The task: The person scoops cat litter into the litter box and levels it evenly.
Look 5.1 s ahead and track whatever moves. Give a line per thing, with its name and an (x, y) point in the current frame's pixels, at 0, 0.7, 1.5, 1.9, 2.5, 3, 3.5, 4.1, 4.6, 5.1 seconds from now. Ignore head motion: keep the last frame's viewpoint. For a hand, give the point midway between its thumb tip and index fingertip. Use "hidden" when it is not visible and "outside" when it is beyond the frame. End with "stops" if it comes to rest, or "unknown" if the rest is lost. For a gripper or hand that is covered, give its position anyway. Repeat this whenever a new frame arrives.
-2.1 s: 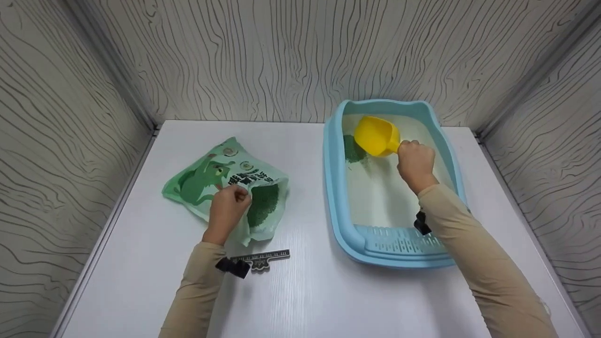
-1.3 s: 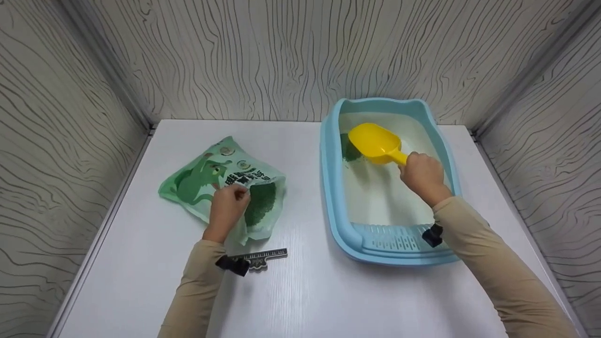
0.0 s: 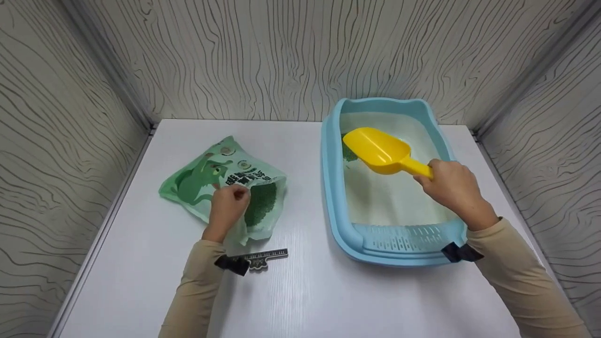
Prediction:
yellow plastic scoop: (382, 153) (368, 155) (335, 178) (320, 192) (308, 204) (299, 214) (296, 220) (293, 224) (285, 223) (273, 218)
right hand: (428, 186) (419, 189) (390, 207) (375, 217) (360, 226) (349, 233) (342, 237) (339, 239) (328, 244) (313, 242)

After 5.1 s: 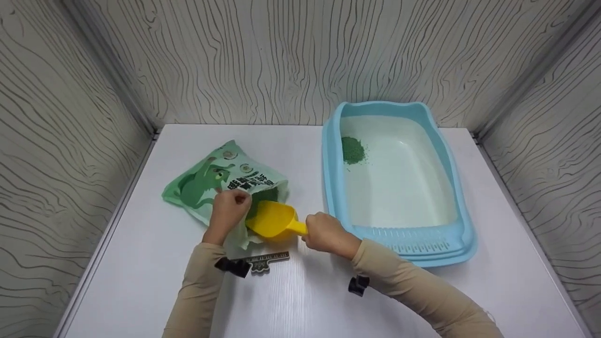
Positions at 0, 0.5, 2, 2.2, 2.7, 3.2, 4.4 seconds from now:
right hand: (314, 245) (307, 245) (310, 254) (309, 254) (310, 253) (308, 252) (324, 259)

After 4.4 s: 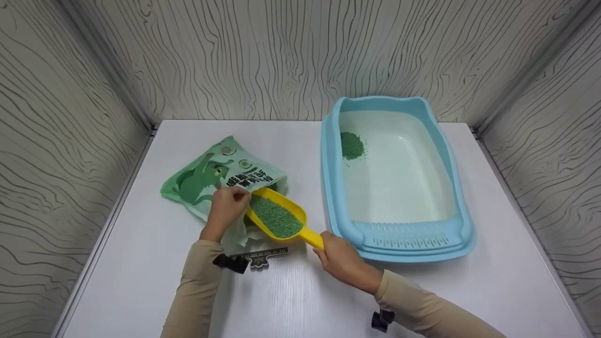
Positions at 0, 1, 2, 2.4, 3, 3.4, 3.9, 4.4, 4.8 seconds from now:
yellow plastic scoop: (281, 217) (292, 217) (306, 201) (310, 195) (329, 179) (341, 170) (354, 161) (372, 149) (380, 143)
right hand: (324, 255) (344, 252) (359, 237) (364, 230) (380, 216) (391, 207) (403, 198) (417, 187) (423, 180)

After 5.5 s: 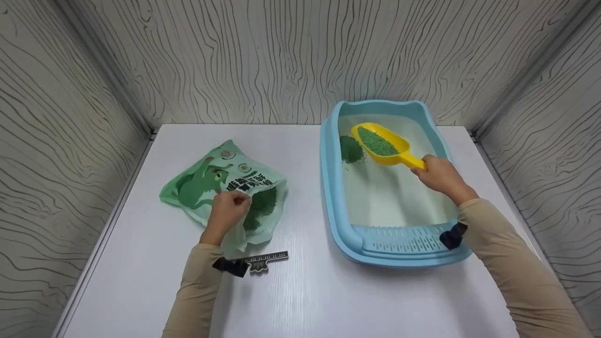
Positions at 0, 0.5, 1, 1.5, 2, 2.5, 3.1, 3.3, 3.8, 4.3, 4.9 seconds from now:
yellow plastic scoop: (384, 146) (386, 147) (389, 147) (389, 147) (391, 146) (394, 146) (396, 145) (397, 144) (396, 141) (398, 138) (398, 133)
right hand: (421, 176) (421, 173) (422, 171) (422, 168) (425, 168) (426, 169) (429, 169) (429, 168) (427, 165) (428, 157) (430, 152)

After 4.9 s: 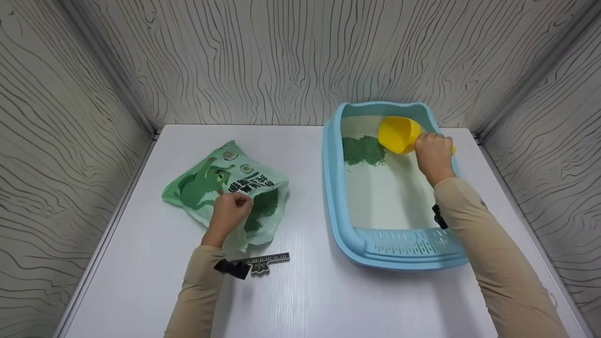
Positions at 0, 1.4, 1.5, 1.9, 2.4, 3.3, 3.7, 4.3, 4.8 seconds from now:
yellow plastic scoop: (401, 135) (400, 142) (399, 142) (397, 141) (396, 144) (391, 152) (388, 149) (381, 145) (363, 147)
right hand: (433, 154) (437, 172) (437, 173) (435, 173) (434, 177) (432, 187) (431, 186) (428, 184) (412, 184)

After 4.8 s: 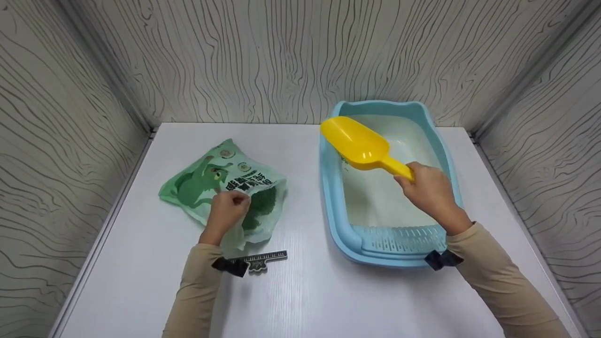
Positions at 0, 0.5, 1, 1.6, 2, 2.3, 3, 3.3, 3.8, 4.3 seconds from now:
yellow plastic scoop: (361, 146) (341, 156) (323, 170) (309, 184) (302, 201) (300, 210) (300, 218) (300, 221) (299, 226) (295, 221)
right hand: (409, 182) (390, 190) (372, 201) (361, 214) (356, 225) (354, 231) (350, 239) (350, 243) (346, 246) (340, 246)

